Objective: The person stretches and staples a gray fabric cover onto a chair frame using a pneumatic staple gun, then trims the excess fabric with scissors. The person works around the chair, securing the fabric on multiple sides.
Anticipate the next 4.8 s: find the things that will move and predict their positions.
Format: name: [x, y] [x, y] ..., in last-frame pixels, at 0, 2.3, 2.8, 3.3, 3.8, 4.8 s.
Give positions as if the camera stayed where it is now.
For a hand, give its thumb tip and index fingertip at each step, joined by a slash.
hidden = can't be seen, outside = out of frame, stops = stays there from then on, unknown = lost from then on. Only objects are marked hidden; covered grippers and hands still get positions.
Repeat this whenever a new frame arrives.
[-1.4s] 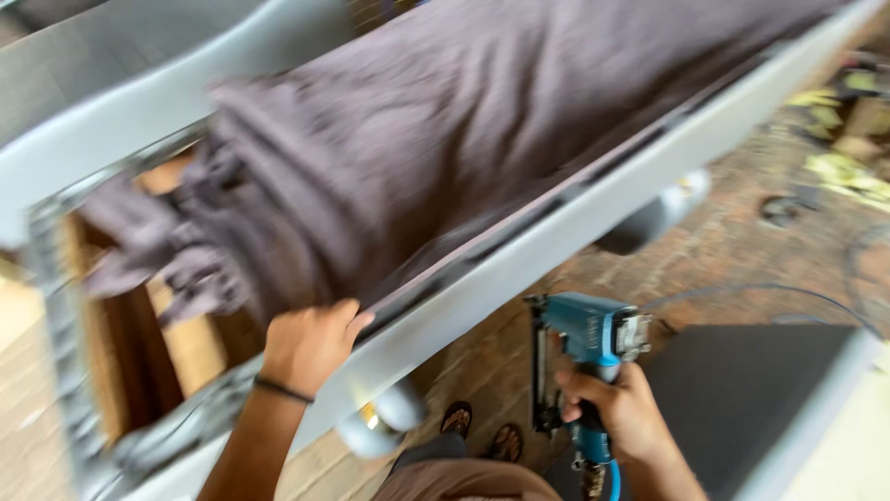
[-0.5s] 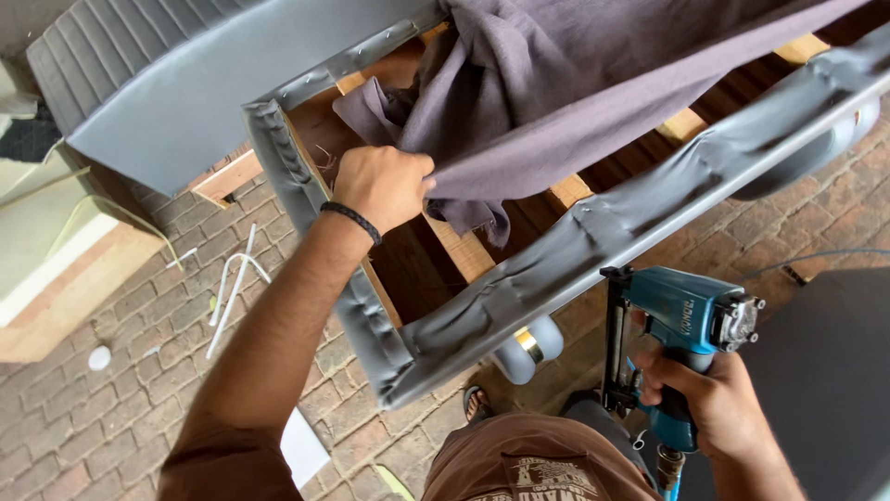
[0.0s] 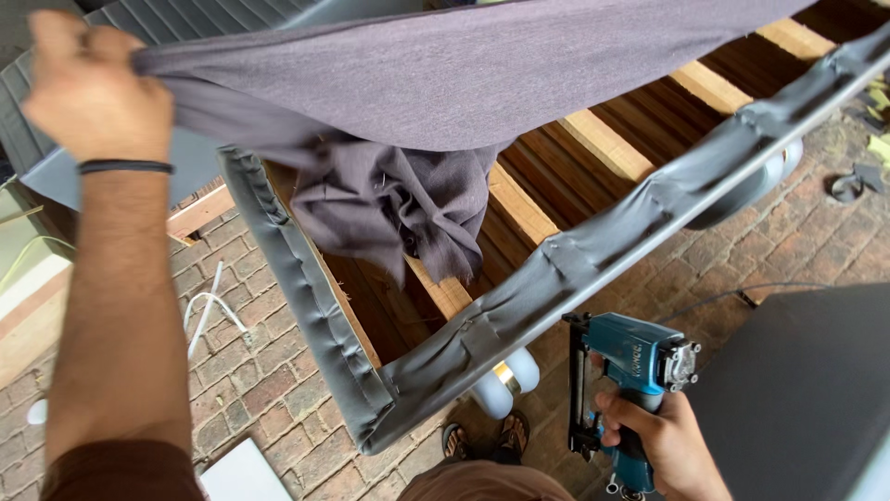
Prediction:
blue pneumatic staple gun: [629, 379] outside [715, 490] outside outside outside
gray fabric cover: [445, 104] [638, 178] [623, 164] [584, 201] [544, 207] [518, 201]
left hand: [120, 90]/[126, 75] [246, 167]/[225, 155] [414, 114]/[417, 97] [285, 157]/[284, 146] [648, 482]/[649, 453] [597, 411]/[606, 413]
right hand: [609, 405]/[601, 367] [714, 499]/[725, 499] [656, 476]/[665, 478] outside outside outside

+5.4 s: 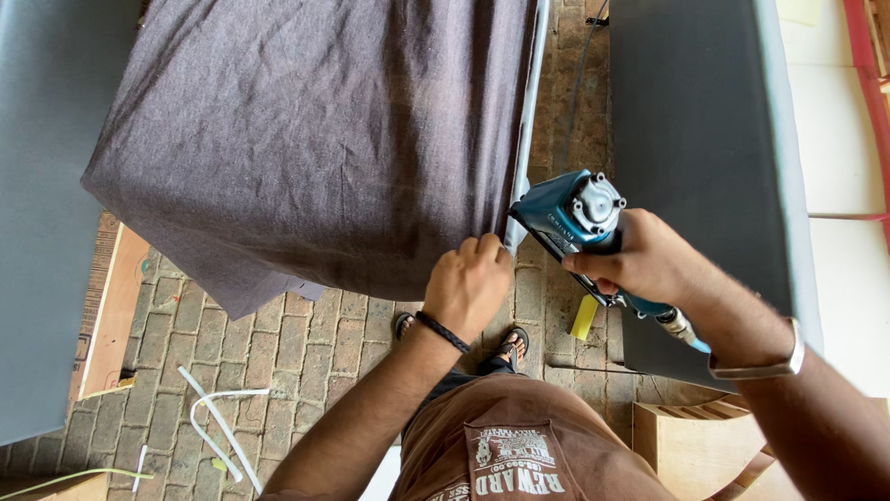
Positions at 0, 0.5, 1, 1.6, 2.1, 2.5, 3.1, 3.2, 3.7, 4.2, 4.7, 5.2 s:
blue pneumatic staple gun: [581, 227] [578, 209] [581, 207] [605, 228] [654, 221] [701, 168] [701, 70] [692, 50] outside outside outside outside
gray fabric cover: [327, 132] [325, 135] [318, 126] [291, 82] [264, 14] [264, 14] [264, 14] [264, 14] [264, 14] [264, 14] [264, 14] outside
left hand: [486, 266]/[488, 254] [502, 272]/[492, 276] [508, 268]/[499, 272] [514, 236]/[513, 216] [620, 328]/[613, 351] [724, 256]/[708, 252] [492, 74]/[463, 9] [491, 74]/[463, 13] outside outside outside outside
right hand: [570, 265]/[586, 271] [570, 252]/[599, 263] [576, 253]/[594, 254] [585, 259]/[592, 248] [628, 243]/[646, 263] [670, 185]/[672, 187] [670, 107]/[678, 100] [662, 86]/[666, 79] outside outside outside outside

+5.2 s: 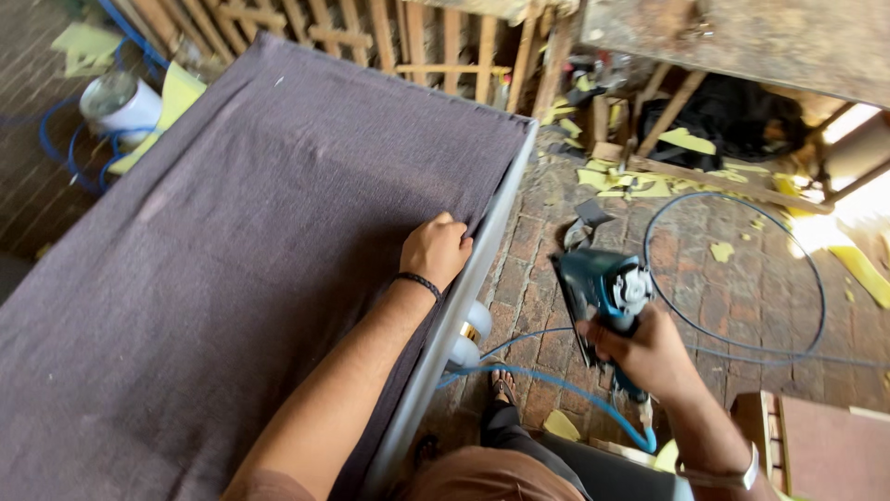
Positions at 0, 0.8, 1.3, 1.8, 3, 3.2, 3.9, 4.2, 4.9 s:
blue pneumatic staple gun: [606, 296] [514, 190] [526, 174] [521, 189] [475, 233] [472, 232] [411, 336] [378, 387] [398, 360]
gray fabric cover: [236, 271] [247, 304] [253, 312] [256, 310] [221, 383] [226, 391] [186, 478] outside outside
left hand: [467, 239]/[460, 235] [470, 248]/[464, 241] [459, 240]/[458, 242] [460, 260]/[464, 246] [401, 344]/[407, 309] [405, 337]/[409, 302] outside outside/[321, 493] outside/[315, 494]
right hand: [582, 329]/[594, 334] [519, 212]/[543, 204] [535, 201]/[563, 196] [539, 208]/[553, 197] [494, 260]/[500, 247] [492, 258]/[494, 243] [436, 368]/[450, 349] [400, 414]/[410, 387] [405, 387]/[389, 378]

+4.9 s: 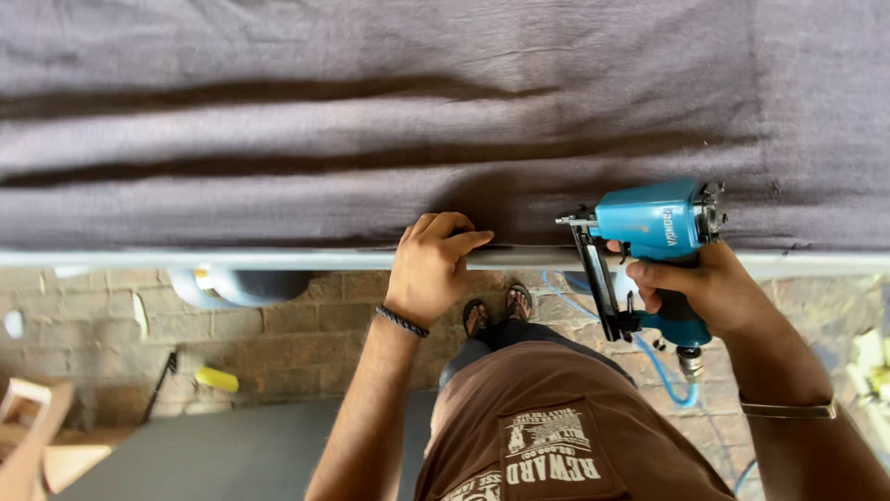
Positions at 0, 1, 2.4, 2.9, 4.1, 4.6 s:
blue pneumatic staple gun: [654, 248] outside outside outside outside outside
gray fabric cover: [431, 122] [359, 64] stops
left hand: [458, 250]/[487, 231] outside outside outside outside outside
right hand: [630, 268]/[620, 245] outside outside outside outside outside

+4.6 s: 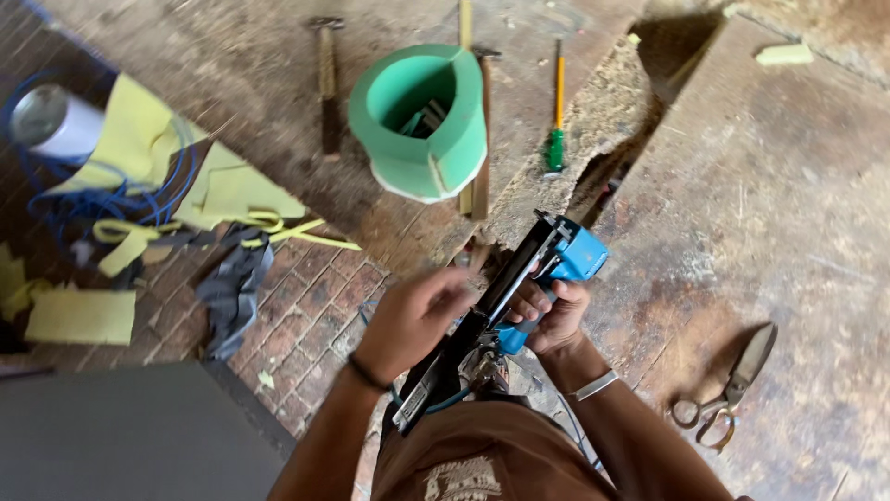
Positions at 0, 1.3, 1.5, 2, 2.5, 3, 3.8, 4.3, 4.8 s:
blue pneumatic staple gun: [535, 281] outside outside outside outside outside outside outside outside
gray fabric cover: [131, 368] [131, 368] [131, 368] [131, 368] [131, 368] outside outside outside outside
left hand: [468, 303]/[468, 278] outside outside outside outside outside outside outside outside
right hand: [560, 283]/[534, 271] outside outside outside outside outside outside outside outside

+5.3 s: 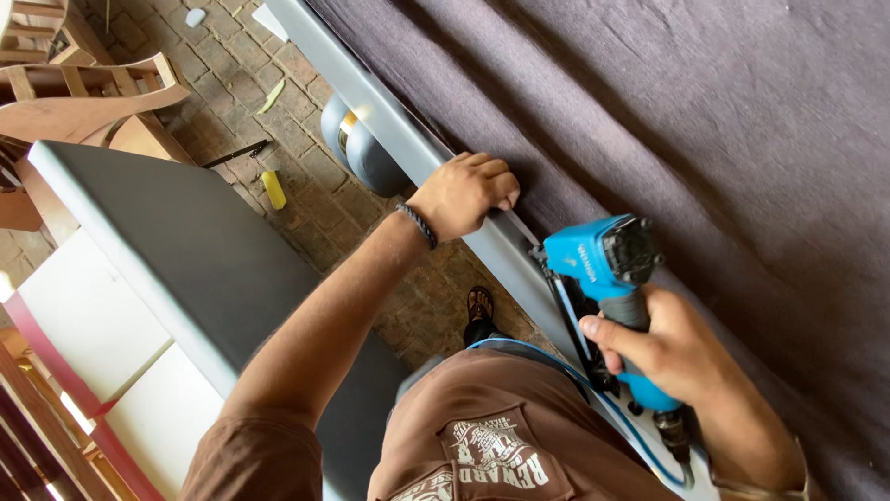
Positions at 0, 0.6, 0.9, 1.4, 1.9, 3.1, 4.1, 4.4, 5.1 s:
blue pneumatic staple gun: [605, 281] [576, 292] [589, 312] [651, 364] [573, 283] [496, 227] [435, 138] [437, 127] [439, 84]
gray fabric cover: [681, 146] [622, 140] [608, 134] [612, 128] [589, 105] [520, 61] [497, 16] outside outside
left hand: [501, 191]/[505, 195] [464, 226]/[487, 226] [472, 224]/[491, 228] [489, 171]/[501, 156] [469, 172]/[493, 179] [415, 120]/[438, 134] [358, 72]/[387, 77] [360, 74]/[392, 66] [341, 65]/[376, 50]
right hand: [587, 326]/[600, 335] [552, 329]/[577, 343] [564, 346]/[575, 330] [603, 381]/[624, 396] [537, 310]/[549, 320] [460, 244]/[473, 259] [406, 160]/[418, 174] [402, 145]/[416, 145] [415, 97]/[425, 120]

